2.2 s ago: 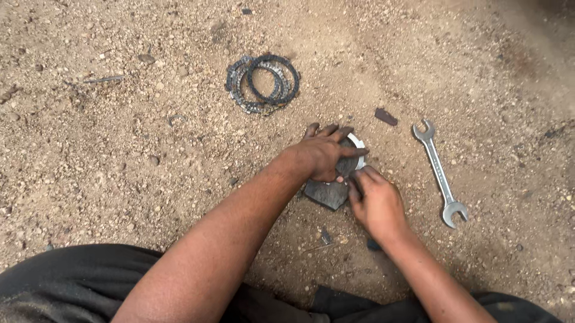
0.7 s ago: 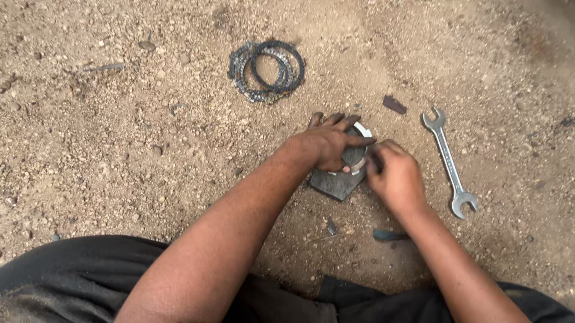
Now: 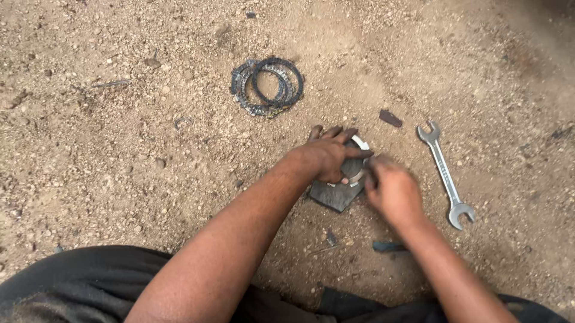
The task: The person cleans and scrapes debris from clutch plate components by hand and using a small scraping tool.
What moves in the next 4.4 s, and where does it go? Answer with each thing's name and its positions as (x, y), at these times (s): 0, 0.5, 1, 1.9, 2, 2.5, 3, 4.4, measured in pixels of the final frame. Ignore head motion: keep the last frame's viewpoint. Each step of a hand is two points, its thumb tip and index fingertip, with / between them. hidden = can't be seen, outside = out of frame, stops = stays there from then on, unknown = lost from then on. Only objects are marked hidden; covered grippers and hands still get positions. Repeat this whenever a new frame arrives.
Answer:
small metal scraper blade: (368, 169) (363, 176) (440, 144) (366, 167) (370, 166) (366, 169) (362, 164) (361, 169)
left hand: (346, 189)/(371, 152) (346, 191)/(371, 154) (339, 185)/(373, 152) (344, 186)/(366, 132) (343, 185)/(366, 132) (342, 185)/(364, 132) (345, 185)/(362, 130) (346, 192)/(360, 130)
right hand: (369, 171)/(371, 161) (368, 178)/(370, 169) (424, 144)/(425, 142) (361, 173)/(363, 164) (365, 171)/(368, 161) (377, 186)/(367, 169) (376, 191)/(372, 178) (368, 200)/(367, 174)

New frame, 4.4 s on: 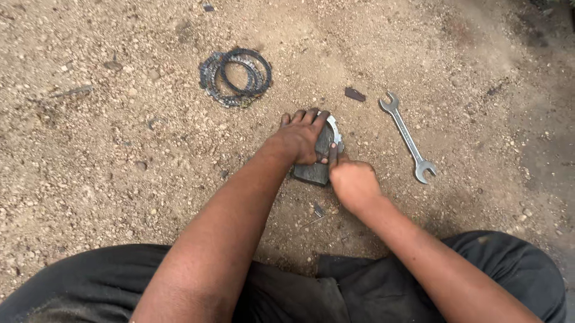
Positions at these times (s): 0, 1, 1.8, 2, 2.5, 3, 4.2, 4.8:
left hand: (323, 167)/(327, 109) (324, 167)/(321, 108) (327, 166)/(322, 108) (327, 168)/(319, 109) (323, 171)/(321, 111) (325, 170)/(320, 111) (327, 171)/(315, 106) (330, 166)/(315, 106)
right hand: (343, 172)/(339, 149) (346, 167)/(342, 140) (344, 168)/(339, 144) (335, 163)/(336, 161) (337, 176)/(336, 160) (335, 170)/(338, 156) (344, 179)/(342, 174) (341, 168)/(339, 153)

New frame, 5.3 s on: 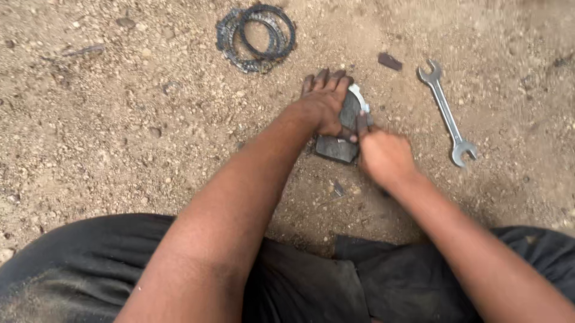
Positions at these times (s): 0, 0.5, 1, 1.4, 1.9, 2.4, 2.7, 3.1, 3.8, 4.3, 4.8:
silver clutch plate ring: (343, 112) (342, 111) (339, 113) (349, 113) (355, 116) (356, 122) (349, 112) (336, 111) stops
small metal scraper blade: (362, 119) (368, 119) (376, 127) (408, 118) (391, 117) (387, 141) (374, 123) (367, 119) (365, 128) (395, 115) (384, 119)
left hand: (354, 146)/(349, 75) (354, 144)/(345, 76) (353, 145)/(340, 74) (368, 142)/(362, 66) (374, 172)/(348, 118) (363, 183)/(355, 134) (360, 186)/(351, 131) (352, 180)/(344, 130) (343, 186)/(343, 132) (347, 179)/(343, 130) (309, 145)/(305, 112)
right hand: (380, 149)/(366, 123) (373, 146)/(373, 113) (392, 150)/(376, 123) (411, 127)/(404, 115) (403, 120)/(392, 120) (395, 144)/(391, 145) (381, 134)/(378, 124) (369, 125)/(369, 110) (363, 134)/(362, 125) (386, 115)/(386, 108) (375, 119)/(375, 109)

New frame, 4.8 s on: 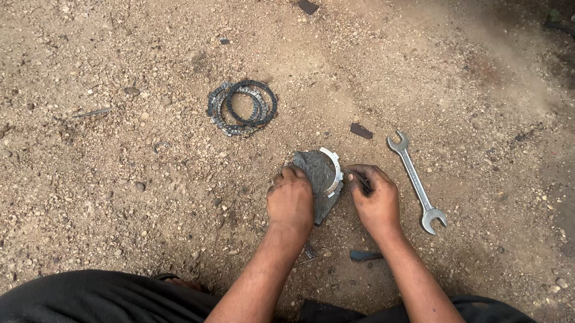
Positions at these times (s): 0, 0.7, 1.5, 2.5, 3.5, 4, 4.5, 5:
small metal scraper blade: (361, 180) (351, 190) (349, 190) (369, 178) (349, 178) (343, 184) (355, 178) (350, 182)
left hand: (288, 201)/(287, 170) (319, 199)/(286, 158) (322, 199)/(292, 153) (319, 199)/(292, 152) (351, 193)/(346, 177) (335, 191)/(337, 184) (328, 179)/(304, 137) (318, 165)/(313, 144)
right hand: (352, 180)/(353, 171) (353, 196)/(356, 185) (341, 191)/(343, 189) (362, 177)/(360, 172) (354, 177)/(358, 175) (350, 193)/(347, 176) (357, 183)/(360, 180) (344, 185)/(345, 183)

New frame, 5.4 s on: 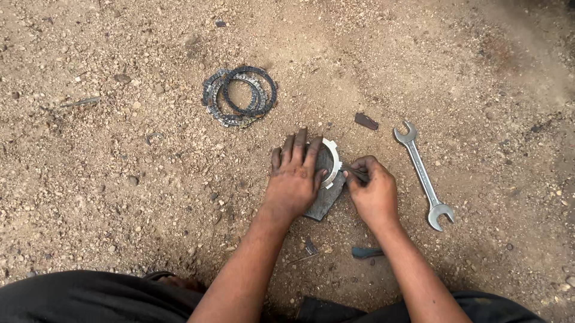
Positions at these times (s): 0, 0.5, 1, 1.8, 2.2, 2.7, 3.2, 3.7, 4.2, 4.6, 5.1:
small metal scraper blade: (355, 172) (358, 170) (339, 179) (342, 171) (342, 187) (341, 184) (342, 181) (347, 177) (337, 189) (338, 184) (342, 181)
left hand: (322, 167)/(316, 133) (316, 169)/(330, 142) (323, 177)/(336, 151) (325, 166)/(342, 153) (329, 164)/(336, 148) (329, 157)/(334, 143) (335, 163)/(338, 157) (334, 162)/(338, 155) (333, 162)/(336, 156) (333, 165)/(337, 158) (330, 166)/(337, 157)
right hand: (347, 176)/(353, 172) (354, 174)/(359, 170) (336, 181)/(336, 177) (344, 174)/(344, 167) (332, 186)/(335, 181) (335, 187)/(335, 182) (335, 182)/(336, 176) (338, 181)/(338, 177) (327, 189)/(332, 186) (335, 184)/(338, 174) (334, 183)/(339, 176)

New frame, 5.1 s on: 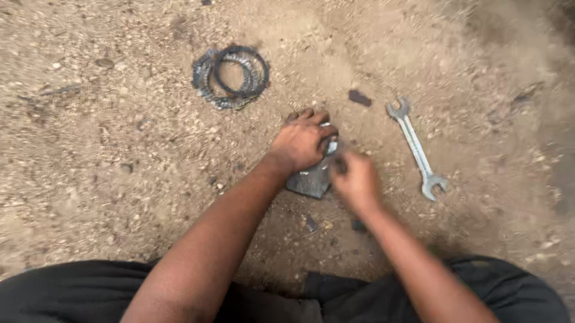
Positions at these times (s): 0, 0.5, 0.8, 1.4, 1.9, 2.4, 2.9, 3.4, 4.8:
small metal scraper blade: (339, 162) (331, 175) (334, 170) (335, 170) (330, 172) (331, 175) (323, 175) (333, 168) (333, 167)
right hand: (331, 165)/(335, 158) (322, 179)/(326, 179) (332, 169)/(334, 165) (328, 168)/(331, 164) (325, 167)/(328, 160) (323, 170)/(327, 158) (321, 170)/(322, 167) (332, 167)/(331, 158) (326, 166)/(328, 153)

